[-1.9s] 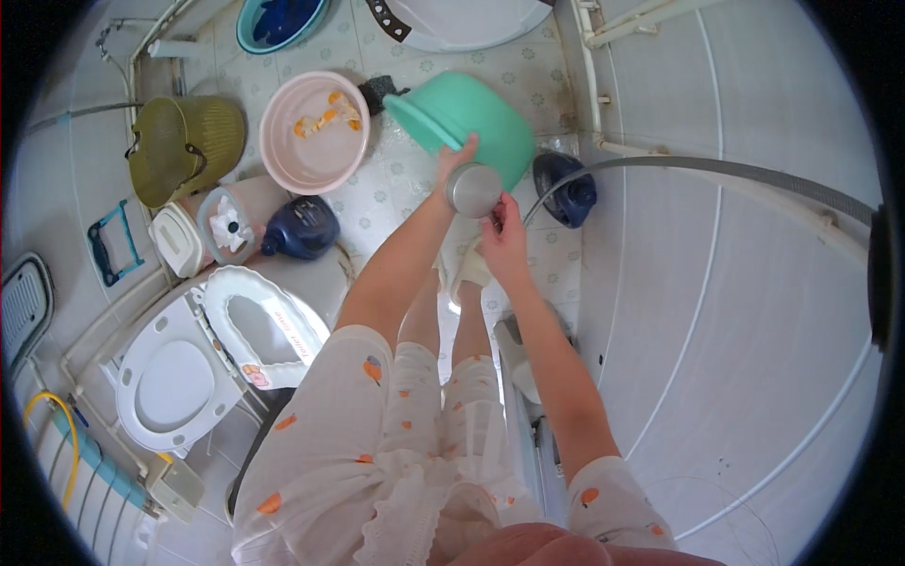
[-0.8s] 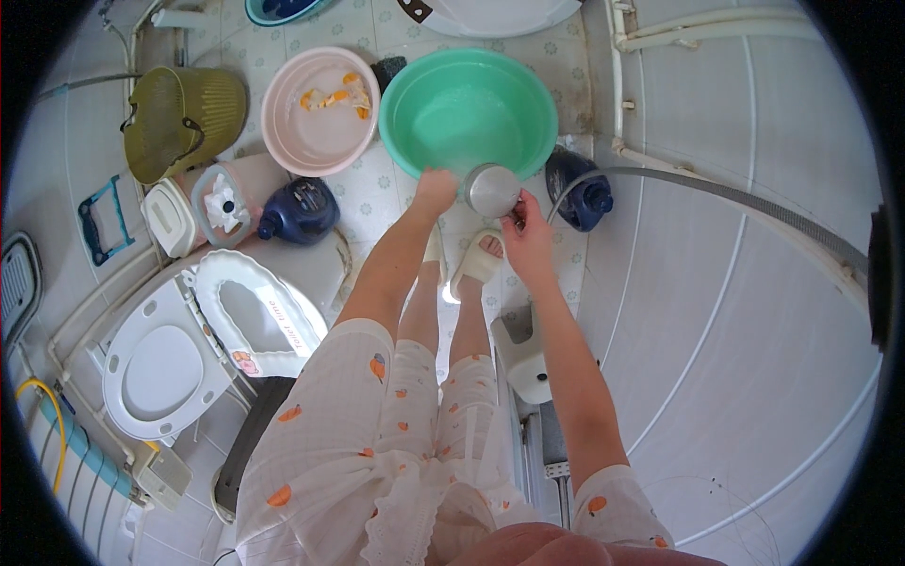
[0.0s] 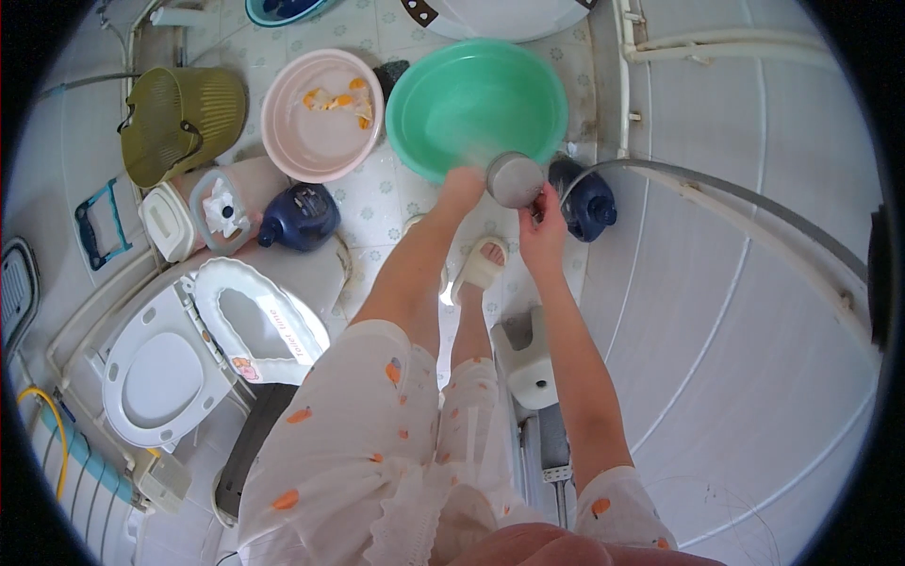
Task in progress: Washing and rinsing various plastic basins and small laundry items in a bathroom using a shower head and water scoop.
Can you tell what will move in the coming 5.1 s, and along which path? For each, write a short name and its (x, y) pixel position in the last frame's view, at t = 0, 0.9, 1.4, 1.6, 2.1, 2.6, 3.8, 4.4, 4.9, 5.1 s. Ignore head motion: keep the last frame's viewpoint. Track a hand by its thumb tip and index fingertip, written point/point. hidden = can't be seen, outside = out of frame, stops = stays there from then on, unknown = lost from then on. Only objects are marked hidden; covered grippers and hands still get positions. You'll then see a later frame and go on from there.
green plastic basin: (477, 113) (473, 114) (477, 112) (476, 111) (469, 104) (472, 108) (472, 100) (450, 84) (471, 96) (482, 112)
silver shower head: (515, 181) (523, 116) (531, 106) (532, 101) (525, 98) (506, 162) (544, 160) (560, 157) (529, 156) (520, 157)
left hand: (481, 186)/(483, 173) (480, 94)/(464, 71) (489, 111)/(501, 95) (501, 114)/(504, 94) (482, 195)/(505, 165) (506, 174)/(514, 163) (498, 160)/(503, 149) (395, 92)/(404, 80) (449, 107)/(452, 91) (505, 162)/(512, 149)
right hand: (524, 204)/(539, 179) (537, 136)/(546, 131) (540, 122)/(550, 120) (539, 114)/(548, 115) (541, 108)/(552, 106) (524, 179)/(526, 171) (556, 178)/(563, 175) (568, 170)/(577, 167) (545, 172)/(553, 165) (542, 171)/(549, 164)

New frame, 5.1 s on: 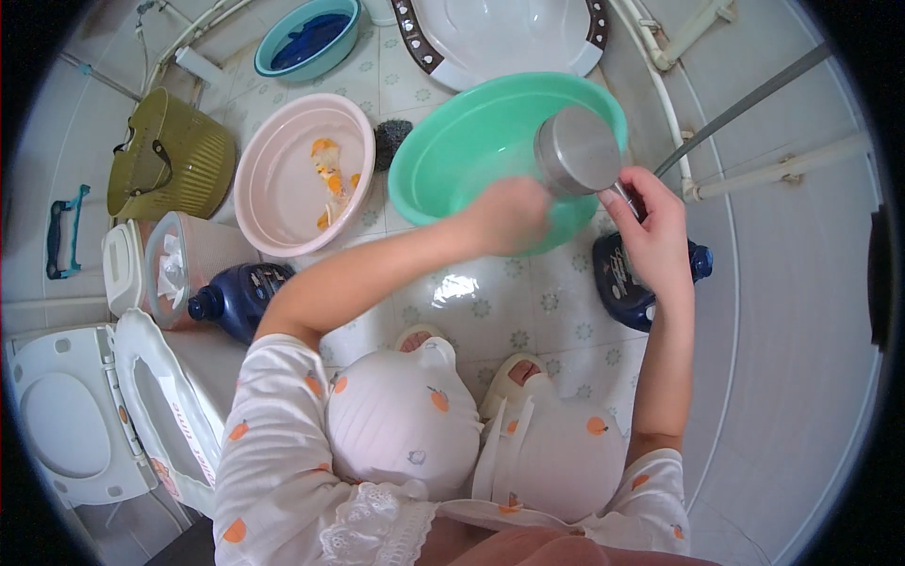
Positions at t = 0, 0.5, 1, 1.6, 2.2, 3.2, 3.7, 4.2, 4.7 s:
green plastic basin: (503, 158) (514, 173) (514, 173) (514, 176) (512, 174) (526, 162) stops
silver shower head: (578, 151) (564, 157) (524, 199) (525, 127) (472, 147) (482, 129) stops
left hand: (544, 216)/(550, 199) (542, 226)/(537, 211) (516, 214)/(522, 214) (510, 153)/(525, 144) (489, 158)/(488, 163) unknown
right hand: (609, 195)/(615, 184) (570, 204)/(577, 191) (553, 185)/(535, 192) (604, 170)/(629, 154) (598, 169)/(624, 145) unknown

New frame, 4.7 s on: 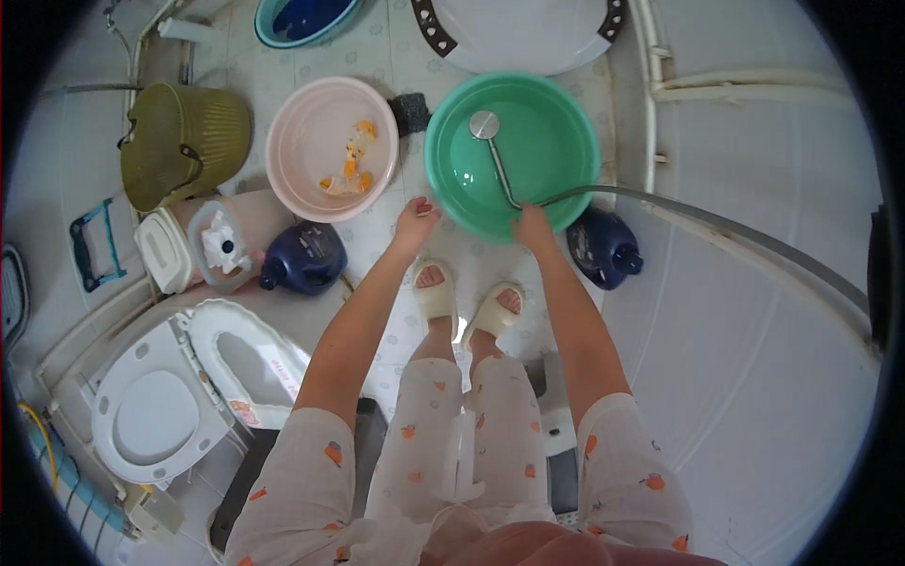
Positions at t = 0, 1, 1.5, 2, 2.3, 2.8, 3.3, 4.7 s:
green plastic basin: (512, 156) (305, 105) hidden hidden hidden hidden hidden hidden
silver shower head: (484, 126) (459, 101) outside hidden hidden hidden hidden hidden
left hand: (437, 210)/(428, 201) (253, 201)/(238, 180) (38, 303)/(32, 314) unknown
right hand: (511, 219)/(520, 206) (524, 181)/(533, 150) outside unknown

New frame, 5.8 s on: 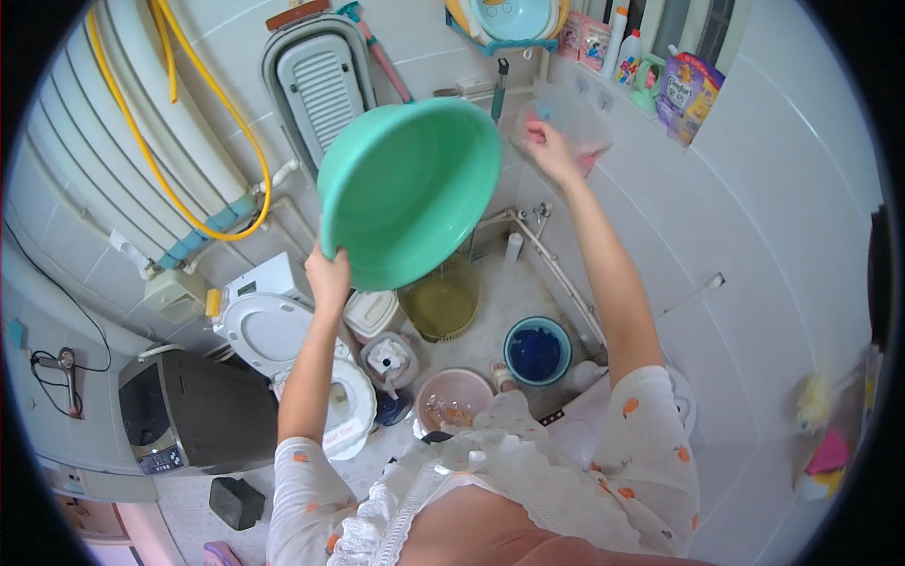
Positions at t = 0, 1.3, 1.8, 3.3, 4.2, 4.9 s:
green plastic basin: (407, 192) (426, 147) (424, 153) (424, 119) (429, 146) (397, 202)
stack of orange, white and blue basins: (509, 14) (509, 14) (509, 14) outside (429, 34) (408, 159)
left hand: (338, 247)/(328, 224) (387, 192)/(383, 192) (387, 197)/(382, 198) (379, 152)/(372, 154) (379, 177)/(380, 181) (358, 241)/(358, 238)
right hand: (522, 143)/(524, 125) (455, 23)/(448, 22) (425, 11)/(427, 13) outside outside (444, 102)/(446, 116)

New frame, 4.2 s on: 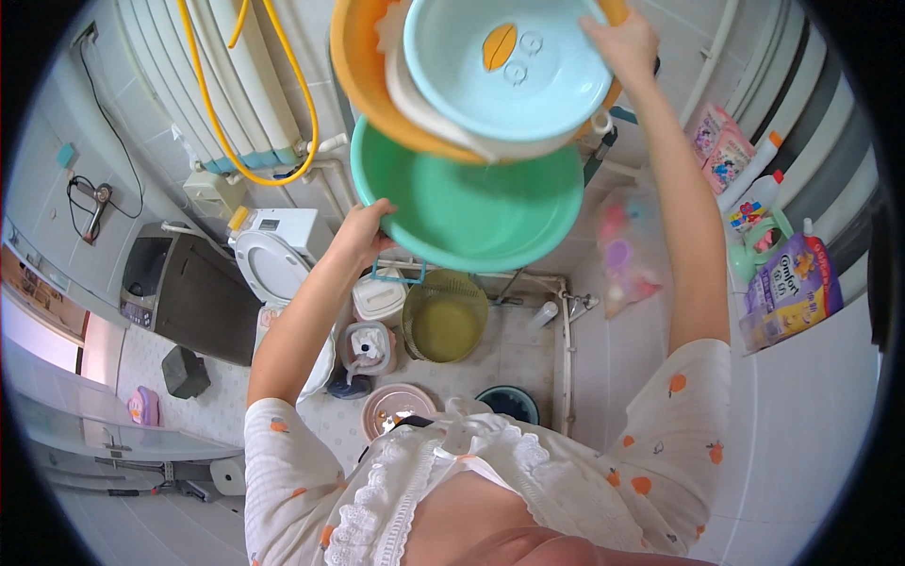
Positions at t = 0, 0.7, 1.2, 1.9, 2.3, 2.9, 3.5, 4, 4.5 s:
green plastic basin: (467, 191) (394, 237) (400, 229) (420, 122) (570, 4) (616, 40) (616, 50) (625, 57) (625, 57)
stack of orange, white and blue basins: (488, 64) (432, 196) (420, 215) (460, 118) (618, 16) (650, 43) (639, 52) (652, 56) (643, 61)
left hand: (391, 203)/(396, 204) (334, 258)/(341, 252) (313, 235)/(317, 232) (329, 140)/(333, 135) outside (547, 23)/(545, 36) (568, 73)/(538, 54) (556, 148)/(545, 141) (475, 231)/(476, 233)
right hand: (595, 14)/outside (514, 147)/(515, 162) (509, 189)/(506, 202) (558, 112)/(561, 132) (673, 42)/(686, 52) (696, 76)/(723, 97) (678, 75)/(715, 94) (604, 111)/(622, 104) (563, 153)/(529, 170)

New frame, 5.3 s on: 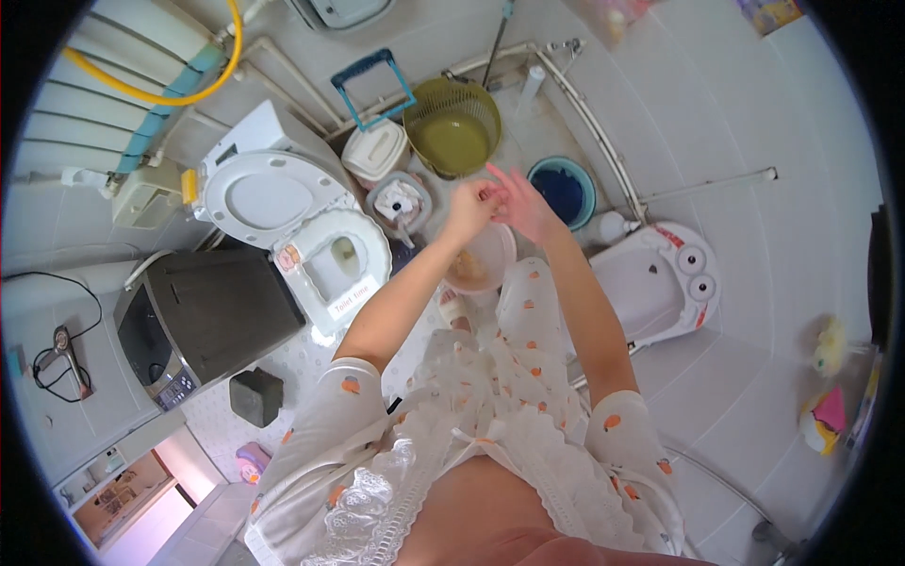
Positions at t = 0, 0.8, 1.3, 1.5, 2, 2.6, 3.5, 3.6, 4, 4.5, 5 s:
small orange and white patterned cloth: (468, 266) (468, 266) (468, 266) (466, 265) (476, 248) (468, 239) (475, 247) (471, 238) (481, 240) (476, 256) (466, 286)
left hand: (504, 196)/(503, 194) (432, 290)/(430, 292) (424, 295)/(416, 278) (447, 266)/(441, 258) (478, 251)/(471, 241) (461, 247)/(458, 240) (466, 240)/(463, 237) (466, 244)/(464, 239) (485, 242)/(480, 232) (489, 216)/(486, 221) (459, 272)/(462, 277)
right hand: (517, 167)/(488, 169) (533, 263)/(530, 268) (484, 251)/(482, 246) (470, 264)/(459, 258) (475, 235)/(473, 236) (477, 231)/(478, 225) (475, 231)/(473, 234) (481, 223)/(480, 222) (476, 225)/(468, 231) (493, 212)/(482, 216) (473, 251)/(468, 261)

